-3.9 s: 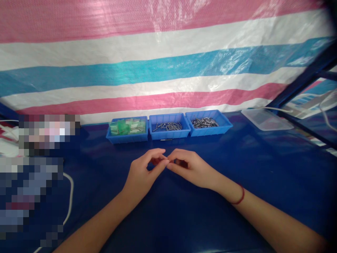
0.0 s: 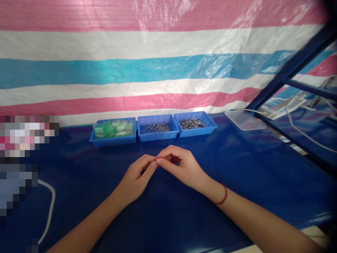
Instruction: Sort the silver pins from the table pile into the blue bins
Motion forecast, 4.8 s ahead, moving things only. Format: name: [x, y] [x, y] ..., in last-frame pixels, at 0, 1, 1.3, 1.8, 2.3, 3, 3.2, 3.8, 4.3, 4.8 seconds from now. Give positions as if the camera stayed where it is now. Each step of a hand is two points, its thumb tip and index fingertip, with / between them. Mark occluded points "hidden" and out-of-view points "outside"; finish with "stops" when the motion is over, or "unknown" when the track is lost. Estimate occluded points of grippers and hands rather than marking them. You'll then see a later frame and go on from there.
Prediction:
blue plastic bin: [114, 134] [114, 134] [114, 134] [114, 134] [114, 134] [114, 134] [114, 134] [115, 153] [119, 155] [137, 169]
silver pin: [156, 159] [151, 160] [168, 133] hidden hidden hidden hidden hidden hidden hidden
bunch of green plastic packets: [113, 129] [113, 129] [113, 129] [113, 129] [113, 129] [113, 129] [113, 129] [120, 149] [120, 152] [138, 168]
left hand: [156, 164]/[159, 169] [154, 164]/[154, 161] [154, 162]/[154, 153] [155, 163]/[158, 156] [161, 176]/[165, 178] [164, 186]/[155, 189] [160, 179]/[157, 173] [124, 153]/[116, 147] [118, 150]/[116, 137] [137, 166]/[137, 148]
right hand: [158, 161]/[159, 163] [158, 164]/[156, 167] [170, 142]/[167, 145] [193, 125]/[187, 130] [163, 164]/[159, 162] [162, 167]/[169, 173] [162, 168]/[168, 173] [161, 169]/[168, 173] [159, 171]/[161, 168] [149, 192]/[151, 153]

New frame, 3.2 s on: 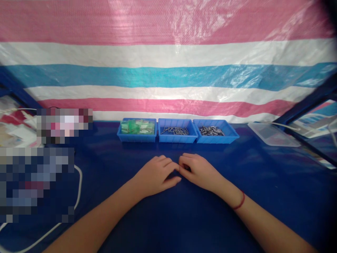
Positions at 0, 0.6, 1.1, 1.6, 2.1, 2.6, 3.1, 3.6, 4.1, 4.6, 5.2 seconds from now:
blue plastic bin: [137, 131] [138, 146] [140, 149] [156, 164] [190, 153] [196, 158] [205, 157] [241, 142] [246, 136] [133, 88] [138, 129]
bunch of green plastic packets: [137, 127] [142, 143] [141, 146] [158, 162] [178, 155] [177, 162] [178, 169] [184, 168] [184, 168] [184, 168] [170, 170]
left hand: [177, 177]/[174, 171] [147, 147]/[140, 141] [140, 144]/[139, 132] [157, 160]/[157, 145] [176, 177]/[166, 140] [179, 184]/[171, 143] [181, 189]/[182, 158] [178, 173]/[179, 160] [183, 178]/[181, 148] [125, 129]/[126, 123] [128, 135]/[133, 132]
right hand: [178, 167]/[185, 173] [178, 168]/[185, 173] [176, 169]/[177, 167] [165, 187]/[170, 152] [193, 170]/[195, 134] [191, 178]/[194, 138] [202, 181]/[197, 141] [222, 167]/[241, 122] [236, 162]/[293, 114] [180, 171]/[179, 144] [176, 180]/[174, 155]

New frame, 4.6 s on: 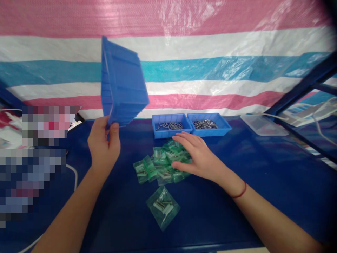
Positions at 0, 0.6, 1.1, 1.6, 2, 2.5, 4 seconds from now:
blue plastic bin: [123, 83] [133, 126] stops
blue plastic bin: [171, 125] [171, 125] [171, 125] [171, 125] [171, 125] [171, 125] [186, 154]
bunch of green plastic packets: [163, 164] [165, 165] [167, 162] [176, 162] [176, 159] [183, 165] [178, 171]
left hand: [117, 126]/[118, 120] [123, 132]/[127, 129] [150, 167]/[149, 135] [173, 176]/[170, 150] [175, 179]/[169, 148] [173, 172]/[174, 153] [165, 160]/[165, 145]
right hand: [174, 164]/[173, 139] [171, 174]/[169, 150] [171, 174]/[168, 148] [186, 158]/[174, 147] [186, 157]/[174, 143] [182, 147]/[179, 137] [186, 173]/[193, 172]

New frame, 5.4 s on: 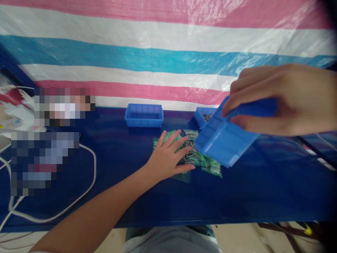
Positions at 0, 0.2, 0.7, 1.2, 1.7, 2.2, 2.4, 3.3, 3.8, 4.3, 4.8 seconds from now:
blue plastic bin: [144, 116] [144, 116] [140, 114] [144, 112] [146, 111] [147, 112] [145, 111] [151, 111] stops
blue plastic bin: [232, 131] [212, 88] [178, 108] [179, 115] stops
left hand: [194, 167]/[192, 150] [184, 150]/[185, 137] [144, 122]/[140, 118] [146, 121]/[144, 115] [147, 122]/[147, 116] [145, 120]/[143, 117] [142, 119]/[140, 116] [146, 121]/[143, 116] [155, 122]/[155, 116] [152, 127]/[157, 117] [135, 120]/[138, 107]
right hand: [216, 131]/[216, 127] [215, 109]/[211, 108] [186, 114]/[186, 114] [190, 121]/[185, 121] [190, 123]/[186, 122] [190, 123]/[186, 123] [191, 123]/[186, 123] [201, 119]/[197, 112] [199, 138]/[195, 135] [202, 139]/[202, 144] [231, 120]/[228, 124]

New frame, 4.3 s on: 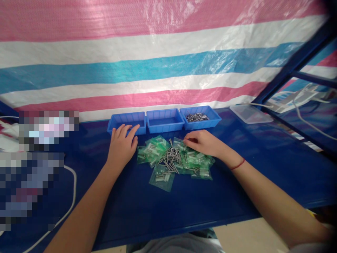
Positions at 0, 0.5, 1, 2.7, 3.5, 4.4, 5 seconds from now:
blue plastic bin: [165, 121] [165, 121] [165, 121] [238, 113] [231, 115] [221, 114] [211, 114]
blue plastic bin: [200, 118] [200, 118] [200, 118] [200, 118] [200, 117] [204, 121] [194, 138]
left hand: [135, 137]/[139, 126] [117, 134]/[118, 121] [114, 135]/[116, 126] [140, 138]/[149, 127] [188, 127]/[190, 123] [189, 143]/[187, 139] [187, 174]/[174, 136]
right hand: [185, 142]/[187, 147] [211, 120]/[209, 124] [206, 122]/[205, 126] [243, 119]/[238, 117] [236, 123]/[231, 119] [219, 118]/[214, 108] [194, 130]/[193, 115]

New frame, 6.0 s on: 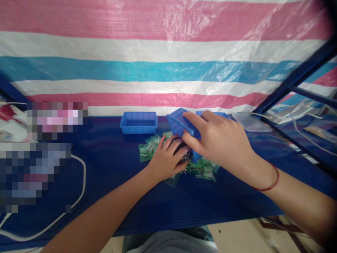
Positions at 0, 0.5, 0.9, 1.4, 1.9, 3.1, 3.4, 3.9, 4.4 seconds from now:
blue plastic bin: [139, 123] [139, 123] [139, 123] [139, 123] [139, 119] stops
blue plastic bin: [219, 115] [219, 115] [219, 115] [219, 115] [218, 120] [207, 115] stops
blue plastic bin: [184, 129] [197, 127] [221, 106] [184, 117] [174, 119] [172, 119] stops
left hand: [187, 162]/[188, 149] [186, 163]/[195, 157] [193, 175]/[194, 154] [157, 128]/[156, 122] [160, 126]/[159, 117] [160, 126]/[153, 117] [158, 124]/[154, 118] [157, 123]/[157, 119] [173, 138]/[176, 137]
right hand: [187, 130]/[186, 116] [200, 128]/[200, 114] [236, 95]/[234, 84] [201, 108]/[202, 111] [199, 115]/[203, 114] [187, 125]/[186, 121] stops

